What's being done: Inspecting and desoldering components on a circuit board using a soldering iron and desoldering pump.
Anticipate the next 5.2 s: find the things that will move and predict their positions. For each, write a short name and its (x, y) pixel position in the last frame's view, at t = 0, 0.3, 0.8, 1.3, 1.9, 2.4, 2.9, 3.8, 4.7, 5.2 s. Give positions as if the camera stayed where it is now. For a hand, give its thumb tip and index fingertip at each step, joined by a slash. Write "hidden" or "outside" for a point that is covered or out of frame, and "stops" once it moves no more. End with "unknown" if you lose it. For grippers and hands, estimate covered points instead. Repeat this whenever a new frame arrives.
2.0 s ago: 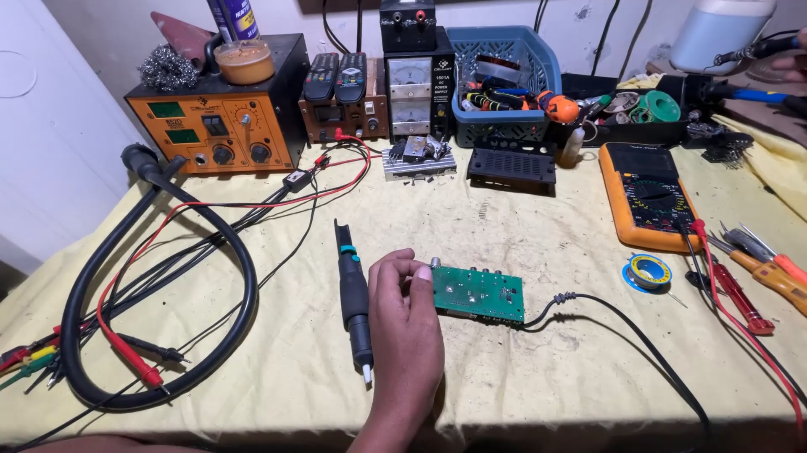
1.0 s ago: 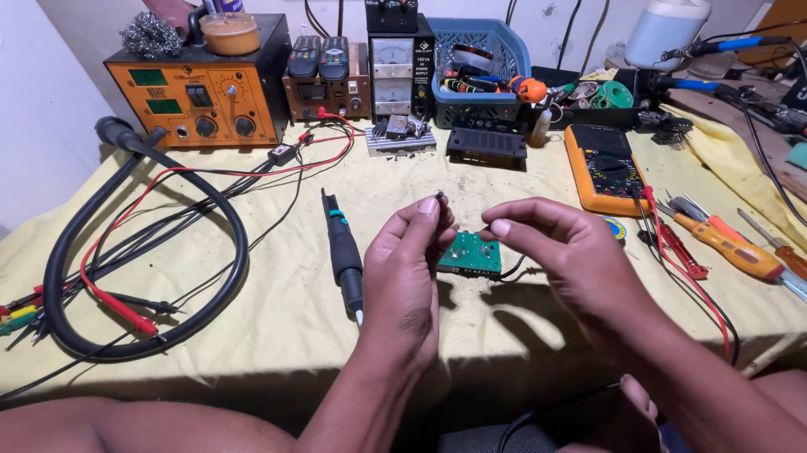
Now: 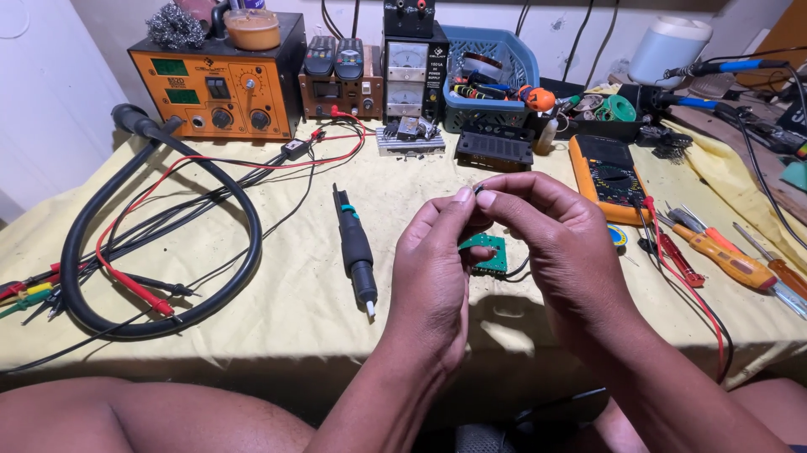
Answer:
green circuit board with cord: (485, 252) (485, 252) (485, 252) (485, 252) (485, 252) (485, 252) (485, 252) (485, 252) (507, 205) (499, 212)
tiny black electronic component: (477, 189) (475, 193) (475, 197) (471, 197) (472, 193) (476, 201) (480, 209) hidden hidden hidden
left hand: (466, 192)/(478, 203) (463, 196)/(476, 207) (462, 197)/(478, 210) (460, 194)/(483, 207) (462, 196)/(489, 204) (464, 202)/(486, 216) (468, 201)/(479, 224) (456, 216)/(457, 218) (425, 223)/(424, 223) (425, 234)/(426, 223)
right hand: (483, 198)/(479, 190) (481, 202)/(477, 195) (478, 207)/(473, 192) (478, 205)/(473, 194) (476, 205)/(472, 196) (478, 208)/(471, 200) (490, 209)/(481, 209) (481, 223)/(475, 208) (520, 177)/(487, 201) (519, 193)/(479, 213)

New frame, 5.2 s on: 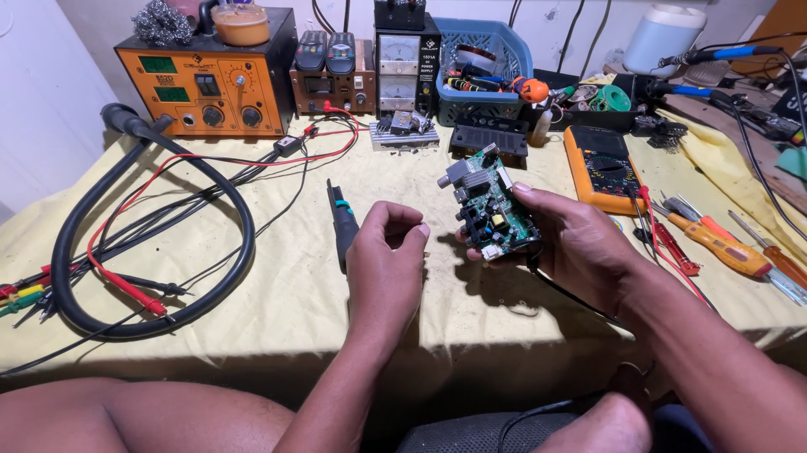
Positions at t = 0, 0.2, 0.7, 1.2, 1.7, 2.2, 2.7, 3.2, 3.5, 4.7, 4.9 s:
green circuit board with cord: (492, 204) (485, 206) (495, 206) (504, 207) (503, 206) (504, 206) (501, 209) (502, 208) (507, 207) (514, 216) (515, 217)
left hand: (417, 227)/(418, 217) (414, 220)/(423, 214) (412, 221)/(420, 216) (423, 228)/(432, 224) (425, 233)/(430, 231) (426, 235)/(431, 231) (426, 236)/(431, 234) (426, 236)/(431, 234) (427, 237)/(432, 232) (435, 235)/(436, 235) (435, 236)/(435, 236)
right hand: (512, 184)/(472, 205) (511, 195)/(467, 199) (529, 194)/(477, 191) (539, 196)/(486, 192) (537, 200)/(483, 197) (535, 200)/(487, 190) (524, 210)/(484, 199) (515, 231)/(492, 190) (512, 233)/(487, 196) (542, 219)/(494, 207) (544, 219)/(494, 208)

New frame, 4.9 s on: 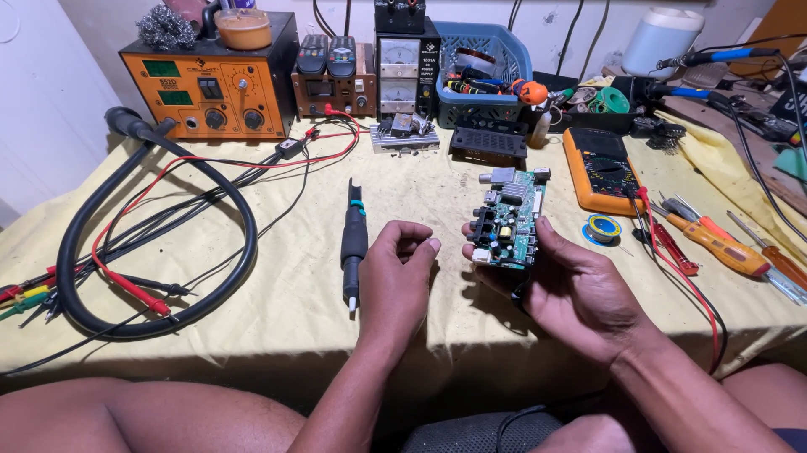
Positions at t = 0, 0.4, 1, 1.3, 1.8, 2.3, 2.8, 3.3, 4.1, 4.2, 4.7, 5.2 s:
green circuit board with cord: (509, 219) (513, 214) (546, 214) (549, 210) (559, 211) (567, 213) (567, 213) (564, 213) (564, 219) (564, 219) (569, 222) (579, 226)
left hand: (433, 238)/(433, 238) (438, 227)/(439, 221) (440, 211)/(450, 206) (437, 210)/(452, 210) (441, 212)/(450, 213) (435, 211)/(450, 212) stops
right hand: (540, 221)/(491, 210) (541, 213)/(492, 212) (577, 205)/(532, 204) (583, 204)/(532, 196) (595, 206)/(540, 196) (604, 210)/(542, 199) (605, 211)/(542, 199) (601, 211)/(541, 199) (602, 218)/(539, 203) (601, 218)/(541, 204) (603, 220)/(541, 211) (611, 223)/(550, 216)

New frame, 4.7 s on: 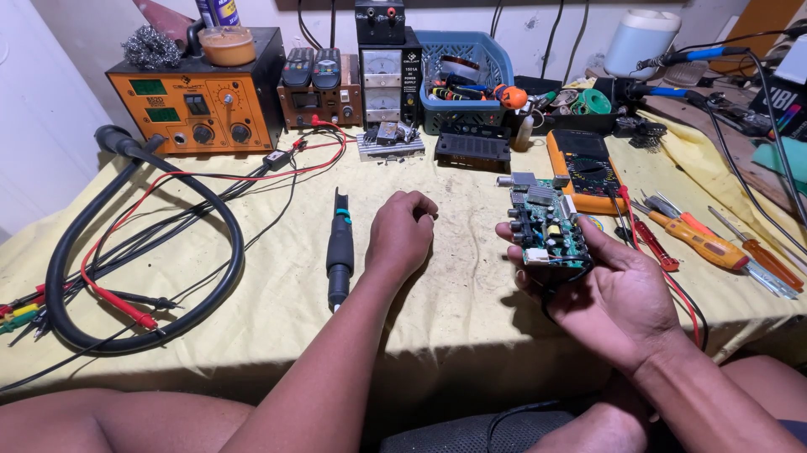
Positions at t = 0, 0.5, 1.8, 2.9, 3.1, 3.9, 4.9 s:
green circuit board with cord: (547, 224) (558, 227) (527, 221) (531, 230) (530, 230) (497, 220) (473, 228)
left hand: (418, 217)/(435, 217) (420, 217)/(435, 217) (530, 232)/(527, 217) (557, 280)/(520, 222) (557, 281)/(520, 223) (514, 262)/(495, 217) (471, 232)/(480, 227)
right hand: (579, 221)/(520, 214) (587, 224)/(530, 219) (553, 230)/(529, 207) (556, 238)/(541, 229) (554, 238)/(535, 227) (497, 244)/(500, 211) (492, 254)/(487, 216)

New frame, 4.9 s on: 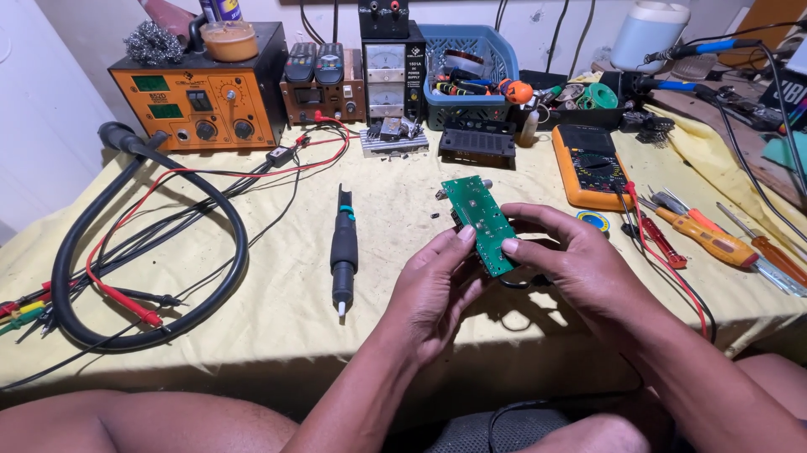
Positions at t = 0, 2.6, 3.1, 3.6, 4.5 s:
blue and black soldering iron: (704, 47) hidden (635, 244) (630, 251) (629, 255)
left hand: (478, 228)/(487, 223) (464, 243)/(472, 235) stops

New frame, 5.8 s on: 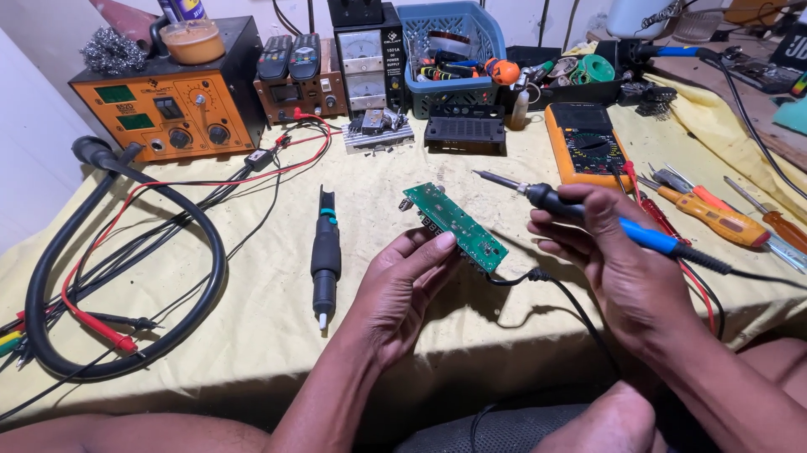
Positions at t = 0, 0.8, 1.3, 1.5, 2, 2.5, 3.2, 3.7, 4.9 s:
blue and black soldering iron: (612, 224) (548, 232) (546, 231) (548, 230) (546, 233) (620, 270) (609, 282) (603, 299) (603, 305)
left hand: (449, 239)/(449, 228) (448, 230)/(455, 233) (448, 222)/(459, 227) (448, 223)/(462, 219) (448, 230)/(448, 230) (439, 233)/(439, 231) (437, 231)/(434, 236) (436, 232)/(435, 237) (439, 235)/(438, 229)
right hand: (589, 204)/(562, 190) (487, 272)/(505, 198) (492, 256)/(501, 197) (500, 246)/(506, 194) (515, 231)/(504, 195) (595, 258)/(555, 239) (573, 268)/(537, 255) (560, 277)/(526, 265) (561, 284)/(528, 270)

